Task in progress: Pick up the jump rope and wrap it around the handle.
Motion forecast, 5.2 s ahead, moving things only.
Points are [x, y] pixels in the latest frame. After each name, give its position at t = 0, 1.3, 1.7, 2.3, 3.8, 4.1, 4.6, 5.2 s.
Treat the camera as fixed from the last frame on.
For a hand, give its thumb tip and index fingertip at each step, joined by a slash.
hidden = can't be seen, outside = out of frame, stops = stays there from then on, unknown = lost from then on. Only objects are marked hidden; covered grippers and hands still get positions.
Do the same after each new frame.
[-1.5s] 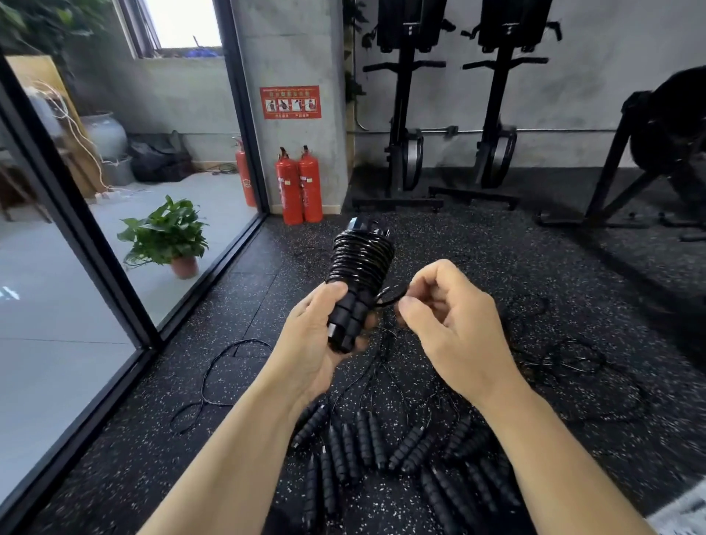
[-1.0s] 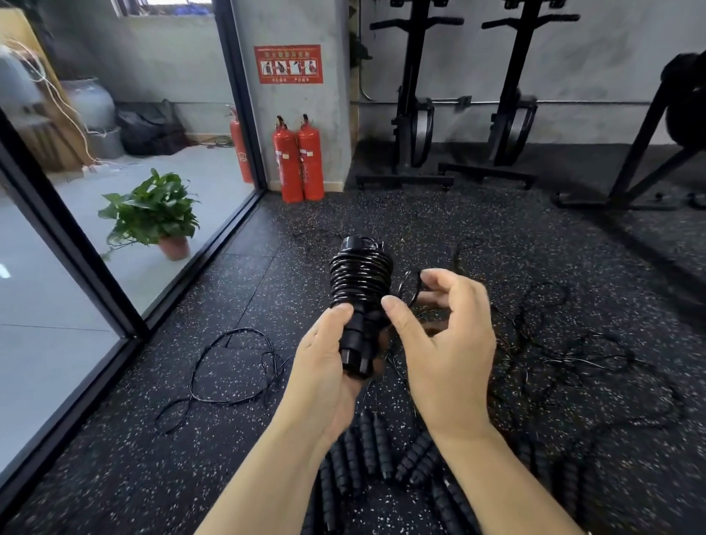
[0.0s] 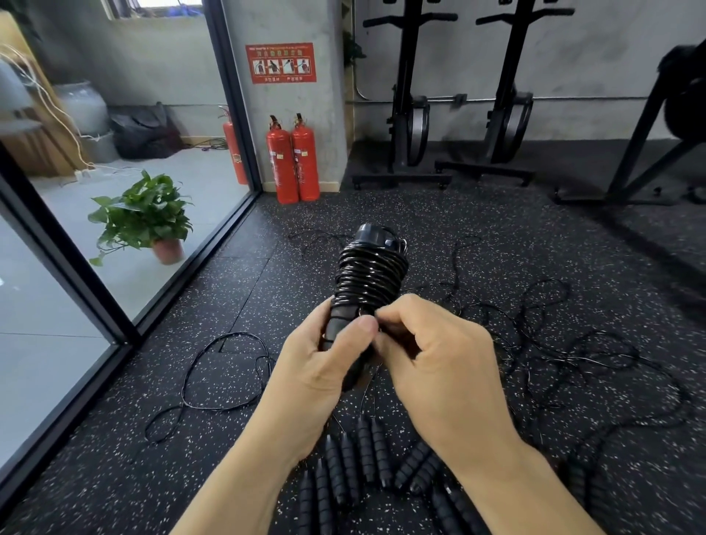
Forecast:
black jump rope with foam handles: [364, 296] [356, 314] [351, 316] [354, 320] [362, 394] [383, 348] [428, 343] [581, 442]
left hand: [377, 321]/[383, 319] [354, 339]/[367, 341] [351, 330]/[366, 341] [365, 336]/[379, 326] [368, 345]/[390, 358] [385, 352]/[355, 308] [443, 387]/[377, 282] [560, 405]/[526, 419]
right hand: [370, 330]/[375, 322] [356, 358]/[374, 348] [357, 356]/[365, 345] [366, 334]/[384, 328] [374, 340]/[365, 345] [458, 303]/[458, 290] [408, 335]/[416, 344] [547, 420]/[524, 413]

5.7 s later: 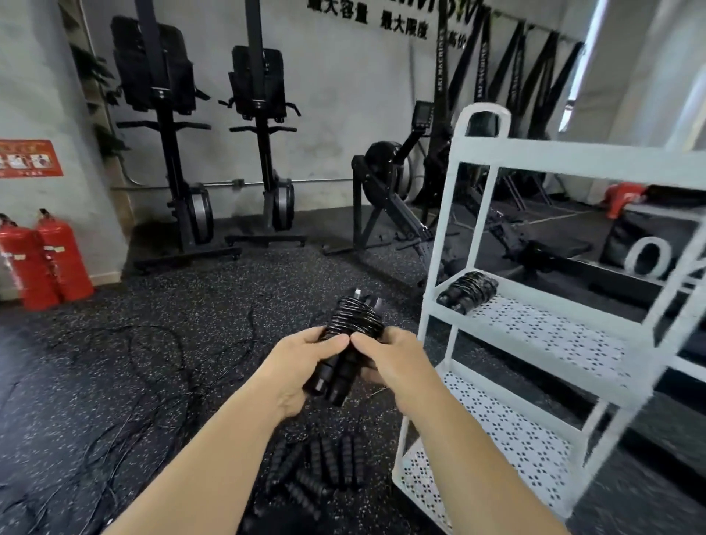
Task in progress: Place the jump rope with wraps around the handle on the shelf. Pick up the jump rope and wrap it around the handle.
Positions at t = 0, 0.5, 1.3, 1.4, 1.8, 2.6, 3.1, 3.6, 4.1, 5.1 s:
black jump rope with foam handles: [346, 342] [476, 287] [511, 293] [512, 297] [510, 301] [504, 316] hidden hidden hidden hidden
black jump rope with foam handles: outside outside outside outside outside outside outside outside [104, 531] outside
left hand: [347, 341]/[352, 339] [447, 311]/[433, 280] [467, 312]/[495, 297] [464, 315]/[480, 295] [456, 310]/[471, 285] [265, 336]/[262, 304] [32, 458]/[29, 429] [72, 496]/[70, 483] [121, 529]/[94, 530] outside
right hand: [353, 335]/[353, 333] [460, 287]/[461, 283] [501, 303]/[509, 305] [500, 308]/[509, 310] [502, 305]/[515, 311] [283, 331]/[283, 333] [127, 424]/[122, 428] [132, 460]/[124, 464] [144, 481]/[137, 492] [140, 487]/[130, 494]

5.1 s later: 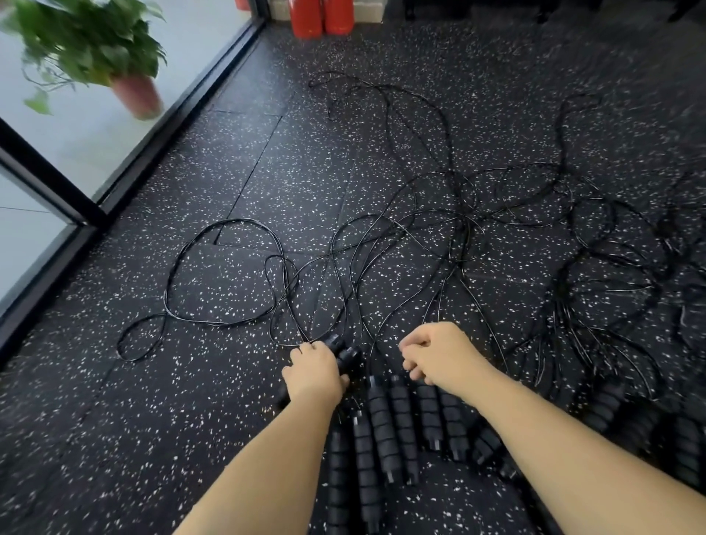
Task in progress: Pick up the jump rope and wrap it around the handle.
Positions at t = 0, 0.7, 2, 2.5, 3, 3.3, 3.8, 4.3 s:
black jump rope with foam handles: [334, 359] [292, 296] hidden hidden hidden hidden hidden hidden
left hand: [346, 372]/[315, 347] [308, 322]/[277, 310] unknown
right hand: [410, 349]/[398, 353] [444, 348]/[419, 356] outside unknown

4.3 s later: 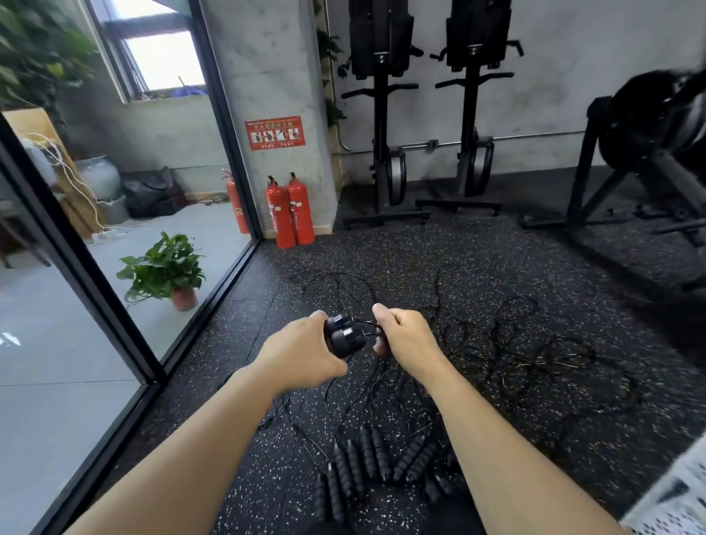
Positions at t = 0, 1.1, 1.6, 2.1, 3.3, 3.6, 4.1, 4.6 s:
black jump rope with foam handles: [336, 340] [363, 366] [369, 331] [366, 349] [332, 317] [345, 331] [328, 292] [317, 286]
left hand: [342, 363]/[331, 336] [393, 393]/[371, 357] [409, 355]/[385, 329] [412, 384]/[393, 326] [322, 319]/[335, 286] [341, 344]/[338, 321] [343, 328]/[326, 294] [328, 313]/[307, 293]
right hand: [373, 305]/[375, 340] [419, 245]/[436, 290] [411, 296]/[414, 327] [385, 316]/[395, 317] [329, 231]/[369, 256] [319, 250]/[382, 278] [358, 282]/[358, 318] [326, 292]/[347, 329]

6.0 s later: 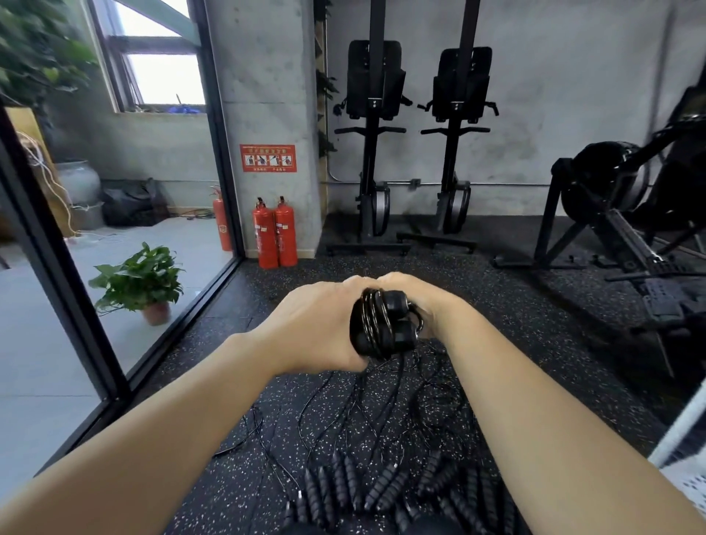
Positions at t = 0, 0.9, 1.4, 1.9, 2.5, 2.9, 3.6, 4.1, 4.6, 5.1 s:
black jump rope with foam handles: [373, 323] [344, 308] [346, 337] [330, 353] [337, 373] [370, 401] [363, 354] [336, 344] [306, 339] [349, 373]
left hand: [368, 354]/[373, 303] [365, 331]/[335, 309] [350, 353]/[333, 346] [336, 370]/[319, 365] [331, 380]/[322, 371] [358, 396]/[360, 389] [361, 376]/[360, 339] [341, 358]/[325, 346] [318, 355]/[301, 352] [349, 388]/[336, 370]
right hand: [357, 284]/[369, 301] [349, 304]/[362, 334] [356, 325]/[358, 346] [353, 348]/[359, 374] [342, 357]/[361, 367] [355, 353]/[397, 366] [367, 373]/[366, 374] [340, 344]/[349, 374] [354, 343]/[370, 374] [346, 332]/[373, 357]

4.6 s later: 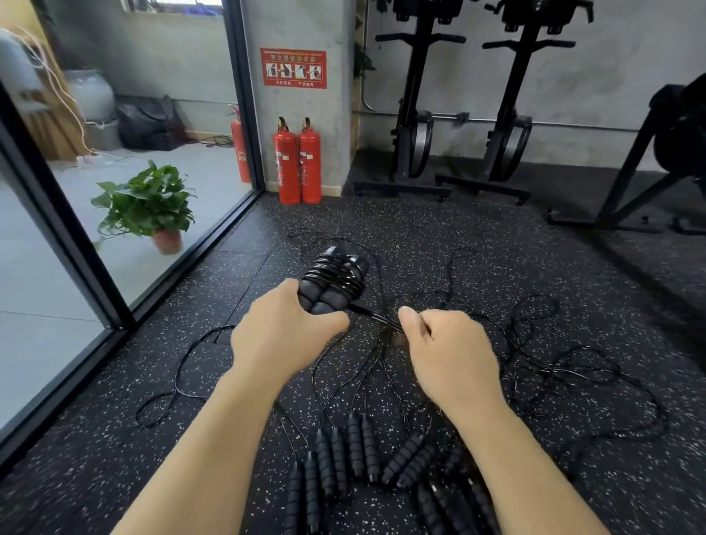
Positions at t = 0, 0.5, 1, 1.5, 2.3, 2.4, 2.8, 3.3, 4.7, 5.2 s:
black jump rope with foam handles: [329, 287] [393, 346] [456, 413] [450, 374] [365, 304] [364, 303] [349, 277] [369, 283] [375, 293] [432, 379]
left hand: [344, 312]/[319, 304] [389, 367]/[371, 337] [424, 431]/[413, 392] [438, 426]/[434, 373] [368, 353]/[343, 326] [369, 344]/[341, 322] [371, 316]/[338, 264] [381, 319]/[362, 264] [373, 309]/[354, 290] [401, 387]/[408, 358]
right hand: [404, 300]/[428, 353] [396, 282]/[442, 328] [399, 310]/[471, 340] [440, 320]/[404, 346] [371, 306]/[398, 350] [373, 303]/[405, 352] [380, 312]/[377, 346] [388, 312]/[382, 341] [409, 307]/[458, 345] [399, 288]/[456, 335]

